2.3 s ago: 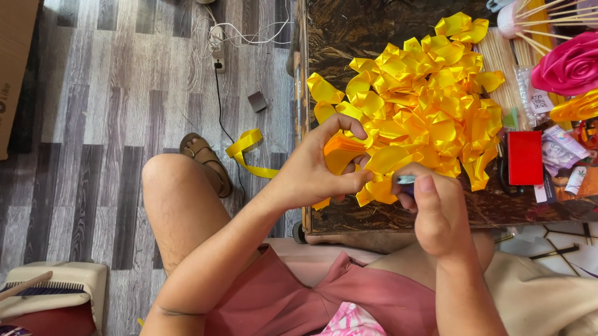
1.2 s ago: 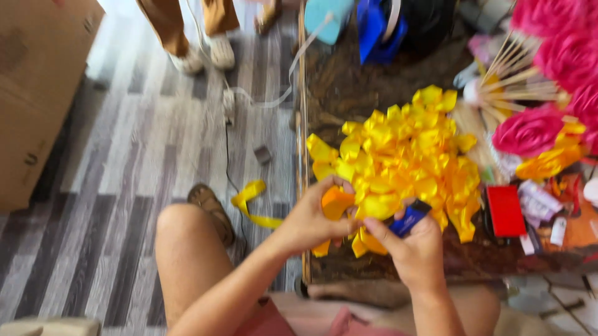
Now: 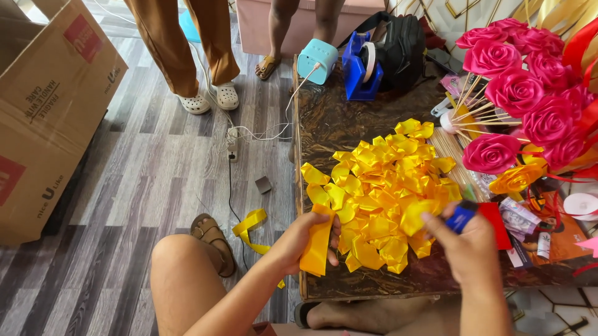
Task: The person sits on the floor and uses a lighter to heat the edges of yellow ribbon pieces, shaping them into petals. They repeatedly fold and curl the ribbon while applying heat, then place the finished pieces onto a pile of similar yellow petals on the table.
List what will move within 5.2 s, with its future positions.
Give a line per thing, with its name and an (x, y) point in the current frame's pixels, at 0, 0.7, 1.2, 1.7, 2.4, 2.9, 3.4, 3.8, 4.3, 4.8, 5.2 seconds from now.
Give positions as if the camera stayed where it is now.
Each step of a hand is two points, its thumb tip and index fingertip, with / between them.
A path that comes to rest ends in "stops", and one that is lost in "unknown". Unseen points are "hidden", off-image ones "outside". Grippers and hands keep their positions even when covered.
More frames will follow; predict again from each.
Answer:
blue lighter: (460, 217) (398, 245) (395, 239) (400, 239) (399, 238) (405, 232) (400, 232) (412, 235) (400, 237) (392, 222) outside
stack of yellow-orange ribbon strips: (318, 239) (338, 247) (342, 251) (342, 251) (336, 250) (328, 240) (325, 242) (319, 228) (330, 221) (327, 226) (328, 219)
yellow ribbon piece: hidden hidden hidden hidden (357, 266) (355, 260) (355, 260) (364, 256) (354, 253) (350, 250) (351, 244)
left hand: (328, 216)/(339, 227) (359, 231)/(358, 235) (368, 251)/(361, 238) (365, 234)/(367, 239) (362, 235)/(364, 232) (348, 213)/(349, 234) (338, 222)/(349, 219) (332, 217)/(338, 212) (352, 230)/(355, 225) (355, 233)/(345, 235) (352, 226)/(336, 225)
right hand: (427, 218)/(442, 217) (370, 240)/(385, 248) (368, 241)/(381, 242) (371, 240)/(387, 242) (370, 241)/(385, 238) (372, 236)/(393, 233) (370, 236)/(387, 232) (382, 237)/(402, 236) (370, 238)/(388, 239) (363, 222)/(380, 224) outside

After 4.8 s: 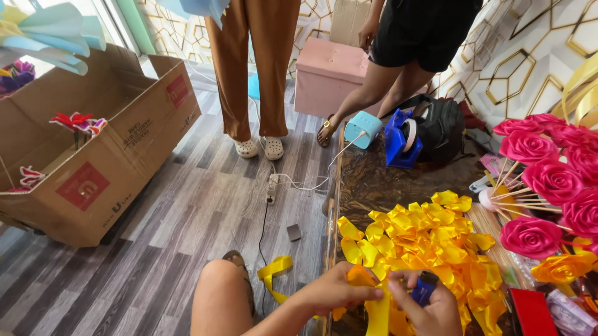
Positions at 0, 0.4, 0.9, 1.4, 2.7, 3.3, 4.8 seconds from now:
blue lighter: (423, 289) (311, 10) (430, 287) (420, 288) (419, 286) (422, 288) outside
stack of yellow-orange ribbon strips: (356, 281) (358, 274) (352, 261) (354, 272) (352, 274) (355, 277) (355, 279)
yellow ribbon piece: (377, 311) (379, 304) (377, 296) (375, 311) (366, 311) (368, 316) (366, 321)
left hand: (384, 293)/(373, 293) (381, 286)/(365, 282) (377, 276)/(364, 271) (385, 294)/(381, 283) (375, 292)/(376, 288) (377, 292)/(380, 287) (377, 296)/(377, 298)
right hand: (393, 284)/(410, 290) (265, 22)/(290, 24) (394, 273)/(417, 294) (379, 284)/(408, 299) (384, 285)/(407, 292) (385, 287)/(409, 295) (385, 300)/(393, 321)

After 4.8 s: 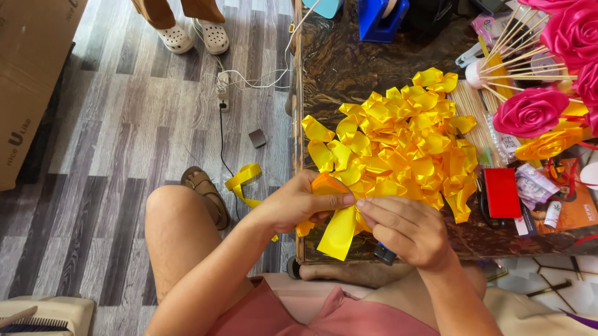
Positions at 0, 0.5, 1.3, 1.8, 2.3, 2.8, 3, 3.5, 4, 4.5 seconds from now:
blue lighter: (386, 251) (410, 212) (402, 198) (370, 230) (356, 209) (357, 209) (357, 209) (390, 205) (398, 208) (406, 207)
stack of yellow-orange ribbon strips: (325, 188) (325, 184) (326, 185) (313, 174) (313, 176) (316, 177) stops
yellow ribbon piece: (339, 231) (341, 222) (348, 220) (338, 208) (338, 206) (339, 208) (339, 208) (347, 216) (349, 218) (353, 184)
left hand: (351, 203)/(349, 202) (350, 196)/(353, 191) (354, 195)/(355, 190) (340, 181)/(335, 184) (345, 187)/(346, 185) (343, 188)/(345, 184) (345, 189)/(345, 184) stops
right hand: (361, 210)/(369, 230) (376, 201)/(395, 220) (355, 198)/(386, 207) (380, 210)/(357, 238) (367, 186)/(346, 221) (371, 190)/(348, 221) (371, 190)/(347, 220) (359, 200)/(372, 209) (360, 200)/(384, 213) (365, 203)/(387, 210)

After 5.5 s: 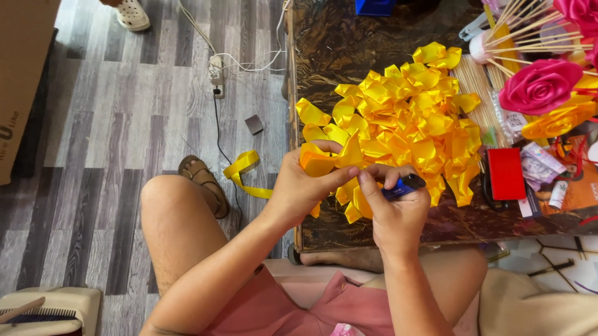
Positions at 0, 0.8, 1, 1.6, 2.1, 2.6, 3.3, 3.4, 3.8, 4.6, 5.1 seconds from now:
blue lighter: (402, 188) (401, 220) (402, 224) (411, 190) (412, 183) (389, 195) (372, 204) (371, 204) (372, 204) (408, 196) (415, 186)
stack of yellow-orange ribbon strips: (316, 162) (314, 163) (317, 166) (329, 180) (330, 174) (329, 172) (330, 179) (330, 179) (330, 179) (330, 175) (326, 171)
yellow ribbon piece: (351, 159) (351, 167) (354, 168) (364, 175) (370, 168) (363, 177) (364, 185) (364, 185) (365, 186) (367, 176) (366, 174)
left hand: (352, 174)/(341, 155) (350, 176)/(343, 164) (353, 182)/(347, 170) (361, 192)/(359, 164) (362, 195)/(357, 159) (347, 199)/(347, 156) (351, 203)/(347, 154) (349, 202)/(347, 153) (348, 202)/(346, 153) (346, 195)/(343, 148) (348, 189)/(340, 150)
right hand: (358, 172)/(383, 191) (362, 190)/(384, 213) (363, 193)/(385, 216) (364, 188)/(398, 194) (370, 186)/(402, 185) (400, 184)/(375, 194) (385, 182)/(374, 221) (386, 184)/(375, 222) (384, 186)/(372, 223) (365, 192)/(397, 204) (383, 182)/(400, 191)

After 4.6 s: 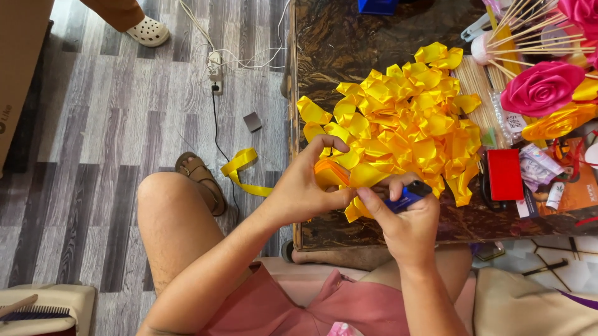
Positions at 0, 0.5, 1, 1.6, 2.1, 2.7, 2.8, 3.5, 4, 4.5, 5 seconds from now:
blue lighter: (407, 196) (415, 186) (493, 145) (401, 203) (409, 191) (415, 204) (416, 205) (447, 179) (396, 132) (393, 206) (404, 203)
stack of yellow-orange ribbon strips: (330, 174) (326, 170) (322, 180) (334, 193) (341, 199) (338, 193) (341, 193) (327, 189) (315, 184) (315, 187) (326, 190)
yellow ribbon piece: hidden hidden hidden hidden (349, 214) (370, 212) (369, 214) (347, 222) (335, 213) (337, 217) (348, 221)
left hand: (346, 194)/(343, 147) (348, 188)/(340, 149) (353, 168)/(343, 173) (351, 166)/(353, 176) (369, 186)/(376, 184) (373, 182)/(368, 179) (377, 187)/(365, 181) (363, 197)/(352, 182) (349, 188)/(337, 177) (348, 190)/(336, 181) (361, 195)/(347, 184)
right hand: (364, 192)/(396, 204) (382, 182)/(400, 191) (453, 143)/(470, 139) (370, 193)/(386, 206) (377, 186)/(392, 194) (388, 196)/(405, 201) (388, 197)/(405, 203) (411, 171)/(424, 183) (392, 144)/(406, 89) (370, 197)/(363, 194) (370, 199)/(391, 204)

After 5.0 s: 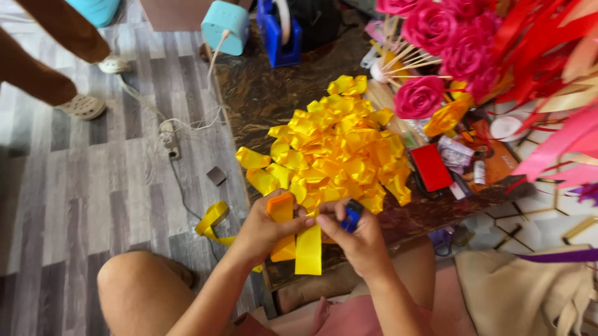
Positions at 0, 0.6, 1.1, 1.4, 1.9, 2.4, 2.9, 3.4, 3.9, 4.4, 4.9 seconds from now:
blue lighter: (351, 217) (347, 208) (349, 206) (349, 204) (360, 234) (348, 271) (345, 274) (348, 276) (373, 229) (315, 229) (315, 224)
stack of yellow-orange ribbon strips: (282, 224) (277, 227) (278, 227) (280, 225) (278, 225) (281, 229) (282, 228) (284, 231) (268, 216) stops
yellow ribbon piece: (308, 246) (305, 249) (308, 246) (308, 246) (305, 252) (301, 262) (308, 259) (319, 259) (308, 234) (298, 231) (302, 230)
left hand: (314, 220)/(300, 213) (311, 221)/(303, 219) (308, 220)/(302, 218) (311, 221)/(301, 211) (309, 222)/(299, 212) (311, 228)/(296, 217) (314, 222)/(299, 211) (316, 228)/(305, 217) (298, 207)/(280, 203) (292, 205)/(276, 202) (297, 208)/(282, 202)
right hand: (322, 221)/(341, 220) (315, 217)/(339, 218) (317, 213)/(342, 215) (312, 211)/(342, 213) (312, 225)/(347, 240) (316, 239)/(332, 245) (317, 241)/(337, 249) (325, 235)/(343, 253) (342, 237)/(359, 234) (320, 206)/(306, 240) (322, 203)/(311, 238)

